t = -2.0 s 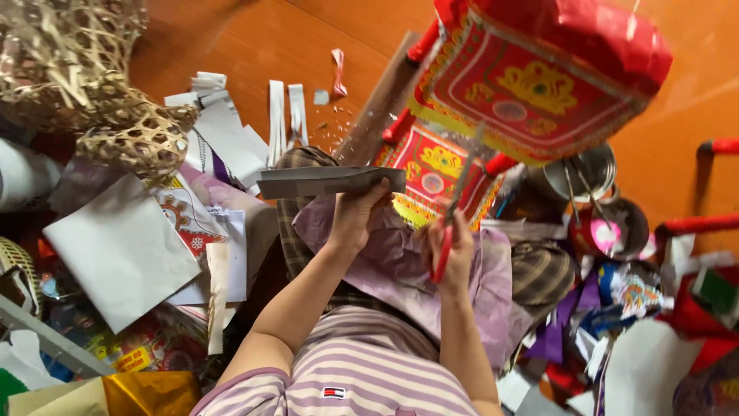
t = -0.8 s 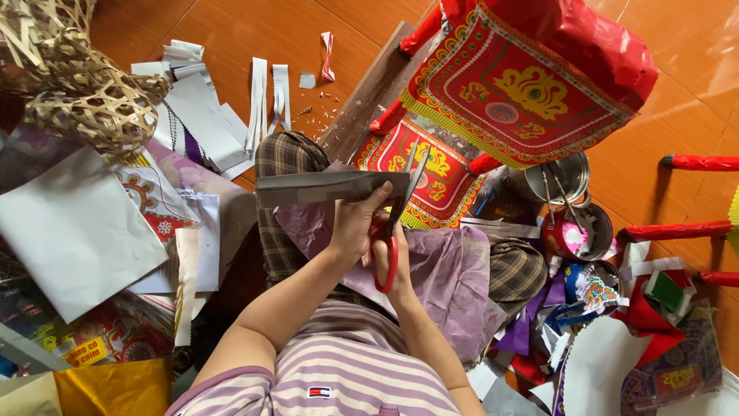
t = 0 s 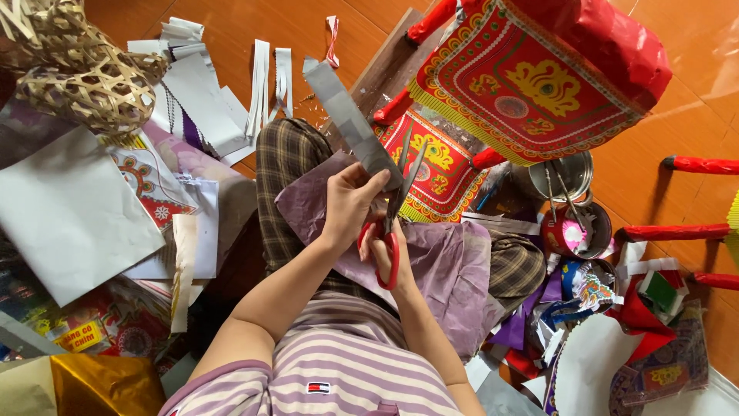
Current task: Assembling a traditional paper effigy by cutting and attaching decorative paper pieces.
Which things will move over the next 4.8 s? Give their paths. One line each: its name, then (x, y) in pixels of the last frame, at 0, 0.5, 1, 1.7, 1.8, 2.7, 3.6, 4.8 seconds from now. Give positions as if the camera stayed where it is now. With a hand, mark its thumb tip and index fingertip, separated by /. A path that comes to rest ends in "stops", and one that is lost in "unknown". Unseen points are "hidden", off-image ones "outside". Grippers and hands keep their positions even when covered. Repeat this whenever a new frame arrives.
red-handled scissors: (393, 215) (390, 220) (391, 226) (385, 231) (385, 231) (395, 226) (407, 219) (415, 209)
grey paper piece: (352, 125) (391, 104) (413, 117) (385, 123) (381, 124) (399, 140) (413, 157) (415, 190)
left hand: (388, 169)/(385, 169) (392, 172)/(380, 142) (389, 185)/(387, 147) (380, 144)/(378, 129) (378, 134)/(377, 130) (408, 173)/(398, 173) (413, 178)/(399, 180) (420, 183)/(410, 189)
right hand: (367, 242)/(364, 222) (368, 242)/(367, 227) (375, 239)/(371, 227) (379, 246)/(373, 238) (378, 246)/(371, 238) (377, 238)/(374, 224) (397, 241)/(399, 233) (391, 233)/(389, 220)

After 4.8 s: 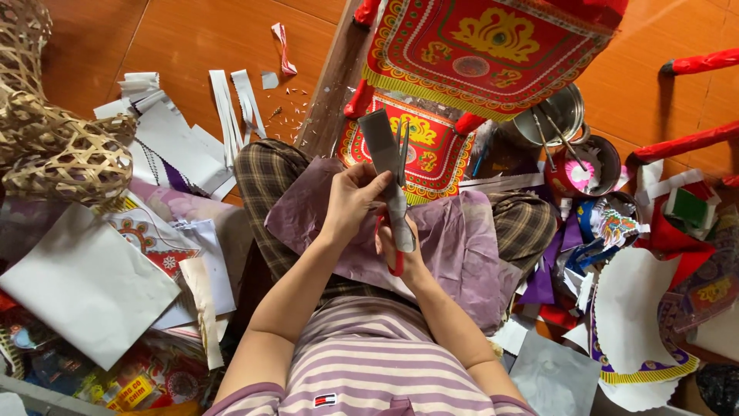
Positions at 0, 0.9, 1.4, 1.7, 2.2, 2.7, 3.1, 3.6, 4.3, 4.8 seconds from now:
red-handled scissors: (397, 196) (398, 221) (390, 211) (395, 208) (390, 219) (392, 215) (395, 204) (392, 214) (389, 216) (401, 212)
grey paper piece: (389, 179) (385, 194) (394, 204) (382, 207) (364, 199) (363, 211) (383, 223) (348, 218) (338, 196) (339, 188)
left hand: (391, 171)/(384, 179) (383, 187)/(380, 195) (381, 160)/(376, 167) (379, 157)/(374, 163) (369, 163)/(364, 167) (377, 175)/(373, 173) (391, 173)/(383, 173) (380, 175)/(374, 172) (364, 179)/(361, 178) (372, 162)/(367, 162)
right hand: (380, 227)/(375, 214) (383, 234)/(377, 218) (368, 230)/(364, 222) (380, 229)/(373, 224) (378, 234)/(372, 225) (383, 235)/(375, 225) (372, 232)/(372, 209) (382, 234)/(376, 217) (387, 238)/(383, 227) (395, 230)/(389, 222)

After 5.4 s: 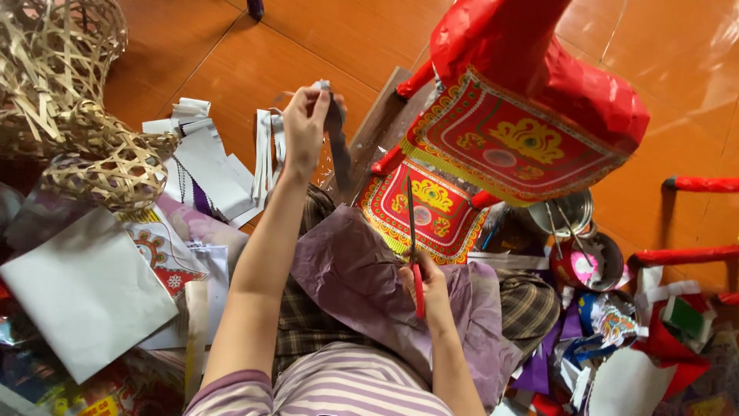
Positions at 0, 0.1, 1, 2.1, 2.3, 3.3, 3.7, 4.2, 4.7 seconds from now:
red-handled scissors: (413, 254) (415, 254) (460, 252) (416, 258) (417, 259) (347, 149) (322, 128) (324, 125) (330, 132)
grey paper piece: (337, 144) (347, 176) (373, 186) (400, 206) (407, 207) (311, 93) (333, 99) (301, 93) (336, 110)
left hand: (333, 92)/(339, 97) (346, 120)/(354, 125) (379, 197)/(378, 189) (416, 220)/(409, 215) (415, 221)/(408, 220) (286, 71)/(281, 72) (303, 80)/(299, 85) (309, 94)/(304, 97) (309, 92)/(306, 93)
right hand: (399, 268)/(403, 254) (395, 269)/(401, 246) (428, 256)/(441, 245) (399, 270)/(401, 258) (399, 269)/(400, 255) (348, 153)/(339, 149) (315, 146)/(314, 135) (321, 150)/(319, 140) (327, 155)/(324, 144)

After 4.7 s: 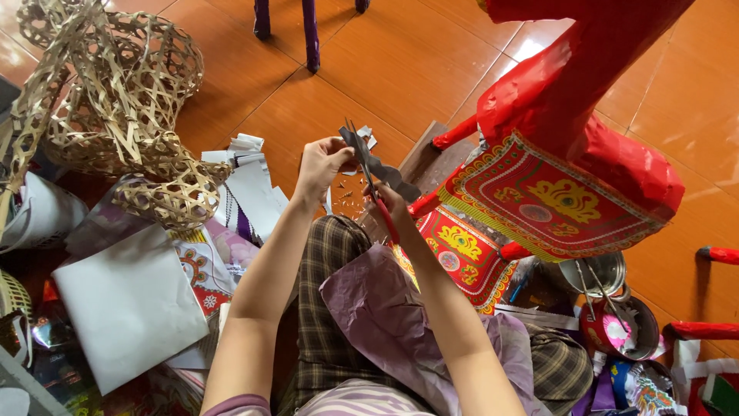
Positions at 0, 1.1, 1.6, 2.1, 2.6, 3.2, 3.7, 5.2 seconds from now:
red-handled scissors: (372, 187) (562, 414) (638, 403) (671, 410) (652, 384) stops
grey paper piece: (380, 168) (422, 168) (472, 241) (436, 283) (447, 288) (460, 268) (443, 266) (447, 255)
left hand: (356, 149)/(353, 149) (411, 169)/(410, 162) (461, 219)/(467, 221) (454, 248)/(453, 252) (452, 263)/(452, 260) (459, 253)/(459, 257) (446, 259)/(449, 260) (447, 264)/(445, 263)
right hand: (365, 207)/(363, 195) (572, 402)/(587, 387) (632, 412)/(644, 412) (652, 377)/(669, 377) (476, 292)/(485, 275) (454, 291)/(456, 281) outside (454, 279)/(453, 277)

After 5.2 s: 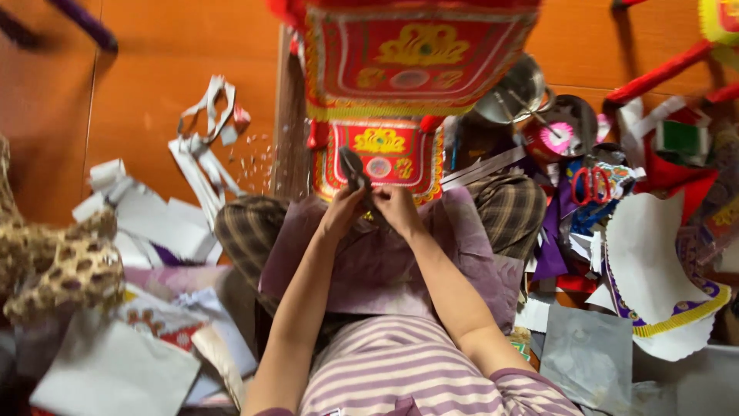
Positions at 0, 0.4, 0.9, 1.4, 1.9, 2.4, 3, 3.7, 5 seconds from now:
grey paper piece: (357, 179) (357, 183) (364, 192) (367, 185) (422, 143) (454, 80) (444, 51) (431, 63) (421, 64)
wavy grey paper cutout: hidden hidden (252, 135) (251, 157) stops
left hand: (363, 187)/(365, 187) (366, 188)/(368, 190) (255, 147)/(259, 142) (350, 165)/(353, 153) (420, 107)/(430, 94) (467, 23)/(459, 26) (440, 42)/(429, 46) (370, 128)/(368, 132) (330, 124)/(327, 110)
right hand: (372, 198)/(371, 197) (368, 202)/(371, 202) (374, 196)/(380, 182) (376, 201)/(375, 176) (415, 163)/(411, 142) (430, 111)/(429, 118) (425, 111)/(435, 106) (418, 103)/(405, 96) (479, 110)/(481, 106)

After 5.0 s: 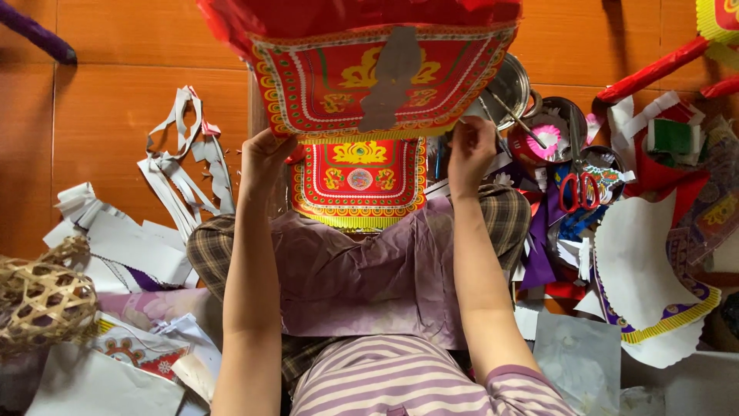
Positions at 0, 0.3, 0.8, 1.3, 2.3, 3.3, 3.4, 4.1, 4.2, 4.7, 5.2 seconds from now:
thin white paper strip: hidden hidden hidden (165, 205) (179, 201) (191, 186) (244, 192) (262, 233) (224, 239) outside outside
thin white paper strip: hidden hidden hidden hidden hidden hidden hidden (314, 188) (320, 192) outside outside
left hand: (300, 142)/(296, 127) (295, 146)/(289, 137) (211, 152)/(209, 157) (191, 190)/(191, 181) (153, 179)/(154, 180) (188, 179)/(185, 169) (239, 185)/(236, 174) (175, 173)/(183, 171) (111, 184)/(113, 181) outside outside
right hand: (455, 123)/(457, 119) (399, 143)/(394, 140) (434, 183)/(439, 179) (424, 184)/(423, 180) (430, 184)/(429, 180) (315, 202)/(309, 195) (282, 199)/(283, 179) (318, 144)/(311, 142) (319, 113)/(309, 110) outside outside

